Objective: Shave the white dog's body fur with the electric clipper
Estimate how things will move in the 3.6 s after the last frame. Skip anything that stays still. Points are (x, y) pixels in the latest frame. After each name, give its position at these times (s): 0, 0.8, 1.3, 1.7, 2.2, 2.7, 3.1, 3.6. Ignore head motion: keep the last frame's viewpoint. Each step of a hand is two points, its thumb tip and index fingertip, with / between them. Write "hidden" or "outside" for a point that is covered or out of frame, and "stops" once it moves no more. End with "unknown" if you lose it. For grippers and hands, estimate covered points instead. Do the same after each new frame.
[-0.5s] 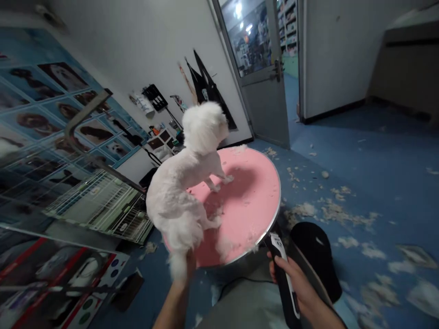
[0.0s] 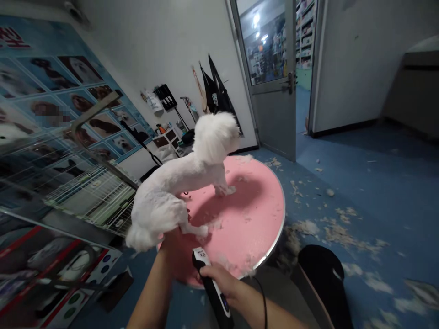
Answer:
black and white electric clipper: (212, 287) (234, 230) (219, 231) (220, 226) (208, 220) (203, 218) (189, 215) (189, 206)
small white dog: hidden (177, 179) (182, 177) (190, 176) (189, 180) (187, 184) (185, 185) (184, 183)
right hand: (203, 273)/(200, 279) (232, 220)/(229, 215) (221, 244)/(216, 220) (211, 225)/(214, 218) (202, 221)/(204, 213) (200, 221)/(200, 210) (178, 219)/(188, 208) (173, 207)/(180, 203)

